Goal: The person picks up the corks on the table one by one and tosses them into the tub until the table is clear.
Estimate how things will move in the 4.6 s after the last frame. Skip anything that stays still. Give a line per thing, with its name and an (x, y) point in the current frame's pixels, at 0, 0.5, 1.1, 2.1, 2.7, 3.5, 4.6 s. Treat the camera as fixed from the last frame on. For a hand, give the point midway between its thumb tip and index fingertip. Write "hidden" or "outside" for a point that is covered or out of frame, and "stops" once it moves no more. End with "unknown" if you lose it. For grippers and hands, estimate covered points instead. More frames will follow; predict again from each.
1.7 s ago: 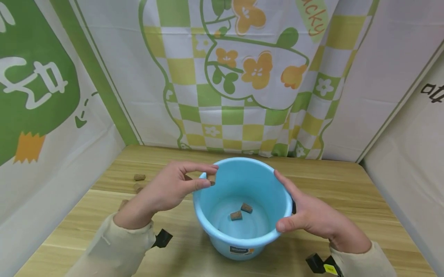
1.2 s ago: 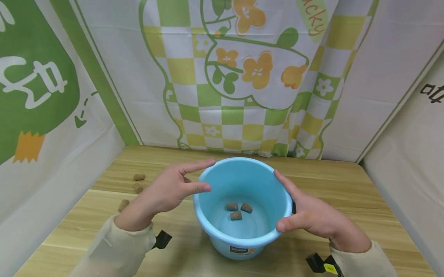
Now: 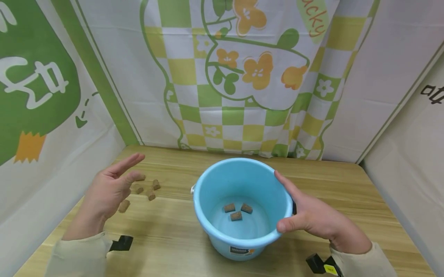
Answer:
left hand: (138, 162) (124, 176) (123, 191) (124, 201) (124, 198) (128, 197) (124, 195)

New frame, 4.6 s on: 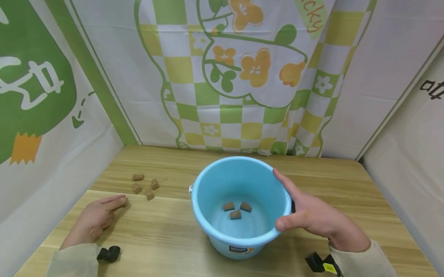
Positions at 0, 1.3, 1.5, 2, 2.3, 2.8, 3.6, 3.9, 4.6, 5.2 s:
brown cork: (124, 202) (131, 180) (132, 174) (146, 172) (166, 166) (199, 174) (216, 181) (217, 182) hidden hidden
left hand: (122, 195) (123, 175) (128, 172) (140, 167) (161, 163) (195, 172) (212, 181) (213, 182) (206, 175) (176, 164)

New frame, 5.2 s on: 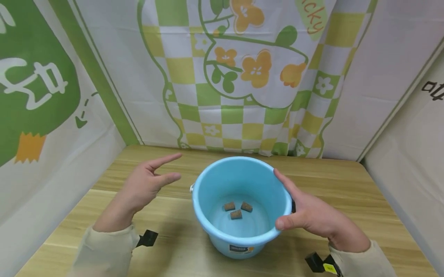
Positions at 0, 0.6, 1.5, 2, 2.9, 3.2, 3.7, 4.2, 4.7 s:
left hand: (178, 164) (146, 163) (129, 177) (129, 182) (133, 181) (134, 182) (134, 184) (132, 186) (130, 182)

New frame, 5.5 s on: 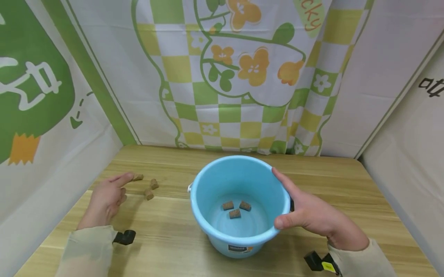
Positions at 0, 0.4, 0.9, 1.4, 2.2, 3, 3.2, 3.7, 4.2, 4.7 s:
brown cork: (132, 177) (138, 171) (146, 164) (158, 159) (206, 168) (240, 181) (245, 181) (249, 182) (251, 183) (243, 222)
left hand: (129, 171) (134, 167) (141, 161) (152, 156) (202, 167) (235, 180) (240, 181) (244, 181) (248, 180) (245, 172)

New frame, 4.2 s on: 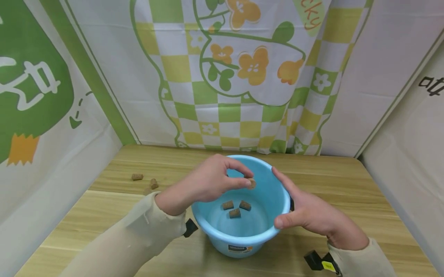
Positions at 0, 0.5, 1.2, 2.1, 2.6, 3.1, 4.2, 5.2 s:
brown cork: (251, 183) (243, 221) stops
brown cork: (148, 194) (148, 194) (148, 194) (148, 194) (148, 194) (148, 194) (149, 193) (145, 173)
left hand: (247, 180) (245, 172) (224, 160) (142, 148) (137, 173) (139, 184) (145, 186) (139, 171)

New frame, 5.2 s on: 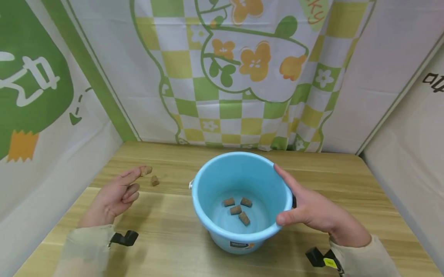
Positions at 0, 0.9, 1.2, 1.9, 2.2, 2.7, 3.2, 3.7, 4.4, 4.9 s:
brown cork: (146, 170) (173, 163) (191, 168) (220, 174) (222, 175) (239, 198) stops
left hand: (139, 168) (170, 159) (189, 162) (215, 171) (218, 172) (217, 170) (201, 164) (171, 148) (149, 160) (148, 172)

